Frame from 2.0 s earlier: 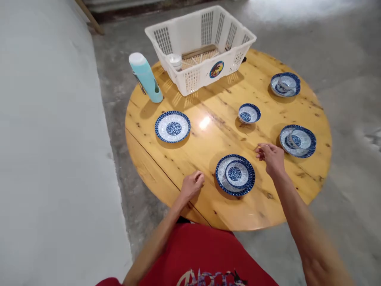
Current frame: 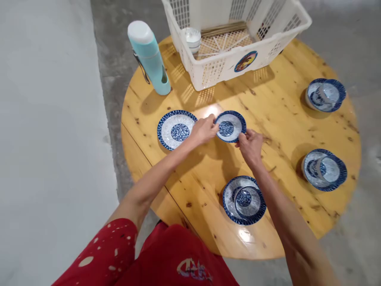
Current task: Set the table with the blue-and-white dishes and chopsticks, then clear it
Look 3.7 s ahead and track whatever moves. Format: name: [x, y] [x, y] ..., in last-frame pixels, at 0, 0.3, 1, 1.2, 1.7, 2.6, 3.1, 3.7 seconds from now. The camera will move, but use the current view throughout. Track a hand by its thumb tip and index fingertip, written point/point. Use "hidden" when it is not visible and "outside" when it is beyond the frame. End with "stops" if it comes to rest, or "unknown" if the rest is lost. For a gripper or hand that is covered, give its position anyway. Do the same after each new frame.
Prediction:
blue-and-white bowl: [230, 126] [186, 126] [175, 129] stops
left hand: [217, 125]/[216, 125] [178, 125]/[178, 125] [169, 126]/[169, 127] [169, 126]/[170, 126] [170, 126]/[172, 124] [169, 126]/[171, 126] [147, 121]/[153, 124] [135, 162]/[141, 163]

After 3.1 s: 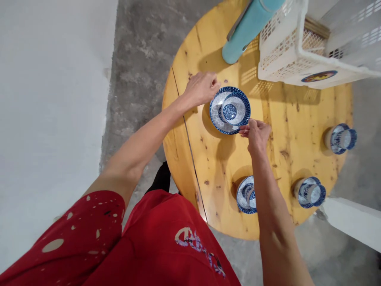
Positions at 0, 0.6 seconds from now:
left hand: [218, 85]/[219, 91] [182, 122]/[183, 126]
right hand: [250, 119]/[246, 124] [235, 178]/[230, 175]

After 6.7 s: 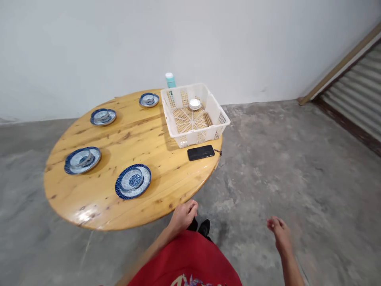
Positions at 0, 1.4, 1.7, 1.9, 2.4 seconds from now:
left hand: [197, 205]/[198, 210] [174, 158]/[175, 165] [168, 153]/[168, 160] [172, 155]/[173, 163] [169, 153]/[169, 161]
right hand: [271, 216]/[270, 219] [197, 105]/[199, 104] [195, 105]/[197, 103] stops

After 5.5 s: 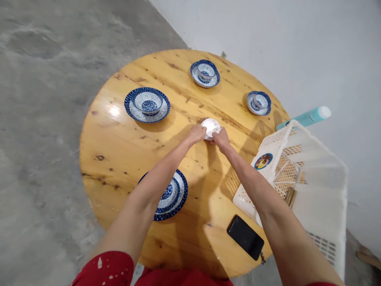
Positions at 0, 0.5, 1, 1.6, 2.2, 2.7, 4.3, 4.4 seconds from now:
right hand: [212, 134]/[215, 128] [229, 145]/[227, 136] outside/[221, 274] outside outside outside [151, 117]/[157, 120] [161, 122]/[167, 125]

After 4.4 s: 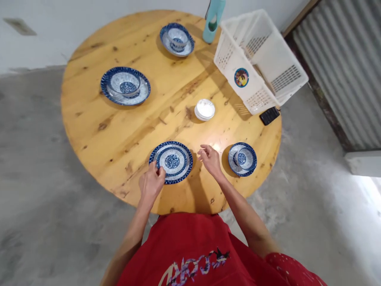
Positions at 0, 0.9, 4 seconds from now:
small white dish: [205, 108] [205, 109] [257, 142]
left hand: [161, 168]/[159, 163] [161, 168]/[158, 163] [170, 217]/[168, 212]
right hand: [201, 150]/[200, 147] [214, 113]/[214, 113] [264, 146]/[264, 148]

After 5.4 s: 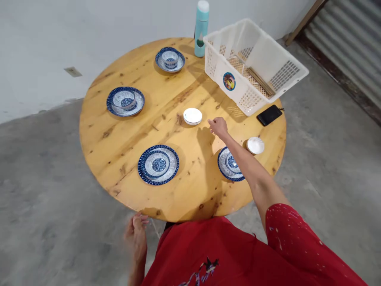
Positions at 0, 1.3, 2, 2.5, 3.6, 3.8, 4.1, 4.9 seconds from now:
small white dish: [192, 115] hidden [194, 167] [193, 168] stops
left hand: [138, 217]/[141, 213] [185, 177]/[184, 174] [189, 174]/[191, 179] [187, 175]/[190, 180] [170, 192]/[174, 196] [160, 193]/[164, 198] [153, 190]/[157, 194] [150, 234]/[155, 234]

